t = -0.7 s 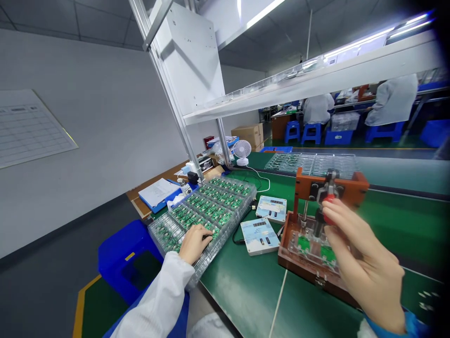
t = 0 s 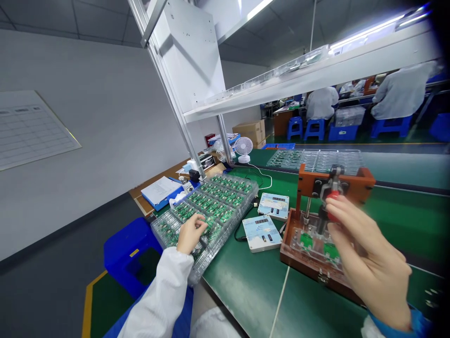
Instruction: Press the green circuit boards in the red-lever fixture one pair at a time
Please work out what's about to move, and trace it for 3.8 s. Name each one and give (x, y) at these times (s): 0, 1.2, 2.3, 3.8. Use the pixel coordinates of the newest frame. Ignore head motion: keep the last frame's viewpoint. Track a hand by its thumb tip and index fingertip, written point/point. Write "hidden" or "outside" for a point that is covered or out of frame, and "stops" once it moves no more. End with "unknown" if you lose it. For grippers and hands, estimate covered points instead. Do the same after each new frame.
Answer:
left hand: (206, 224)/(206, 221) (205, 227)/(205, 231) (197, 219)/(196, 220) (219, 225)/(219, 223)
right hand: (329, 228)/(326, 207) (329, 228)/(328, 208) (326, 228)/(326, 207) (341, 263)/(338, 236)

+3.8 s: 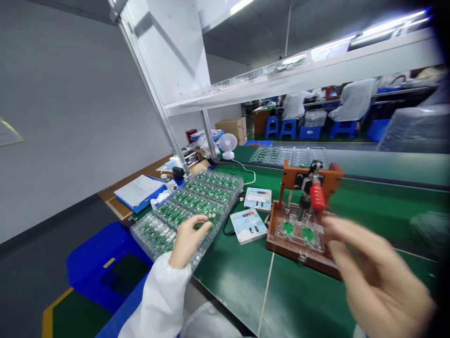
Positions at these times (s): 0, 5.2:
left hand: (209, 223)/(209, 221) (170, 209)/(165, 213)

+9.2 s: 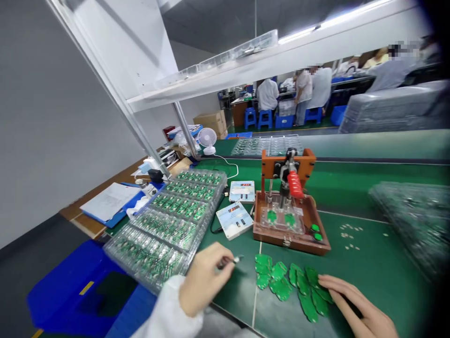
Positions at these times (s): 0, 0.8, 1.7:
red fixture lever: (295, 185) (295, 185) (287, 126)
left hand: (221, 253)/(224, 255) (255, 229)/(245, 245) (262, 238)/(251, 253)

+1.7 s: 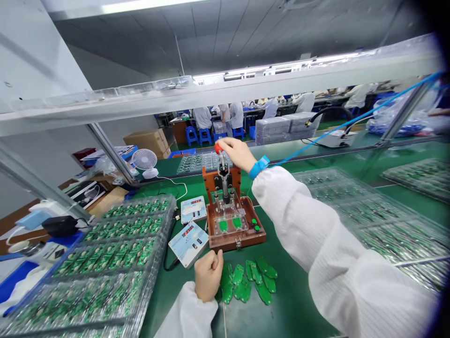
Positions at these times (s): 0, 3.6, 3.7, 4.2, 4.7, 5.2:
green circuit board: hidden hidden hidden (264, 266) (264, 264) (257, 238)
left hand: (219, 251)/(213, 272) (253, 331)/outside (242, 315)/(242, 328) (214, 290)/(218, 280) (200, 288)/(214, 272) (204, 286)/(202, 279)
right hand: (220, 140)/(217, 143) (309, 275)/(302, 272) (291, 281)/(283, 278) (263, 272)/(258, 264) (263, 269)/(257, 259) (256, 245)/(256, 242)

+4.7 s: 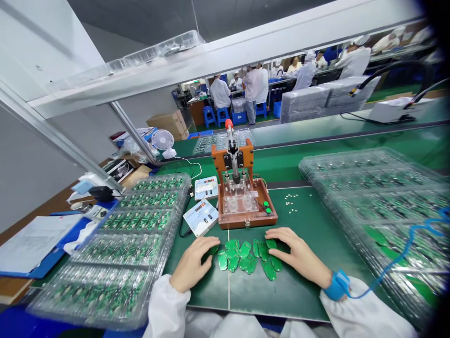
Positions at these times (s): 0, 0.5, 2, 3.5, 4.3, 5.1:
red fixture lever: (229, 125) (229, 125) (229, 125) (224, 148) (233, 172) (235, 171)
green circuit board: (213, 250) (210, 251) (232, 205) stops
green circuit board: (271, 244) (265, 219) (248, 204) (240, 202) (240, 202) hidden
left hand: (207, 255)/(221, 244) (211, 253)/(211, 248) (234, 209)/(235, 205) (259, 248)/(264, 240) (264, 243)/(258, 239) (210, 222)/(210, 193)
right hand: (269, 249)/(265, 239) (264, 226)/(265, 223) (248, 210)/(246, 205) (229, 145)/(215, 131) (237, 188)/(227, 174) (238, 186)/(227, 175)

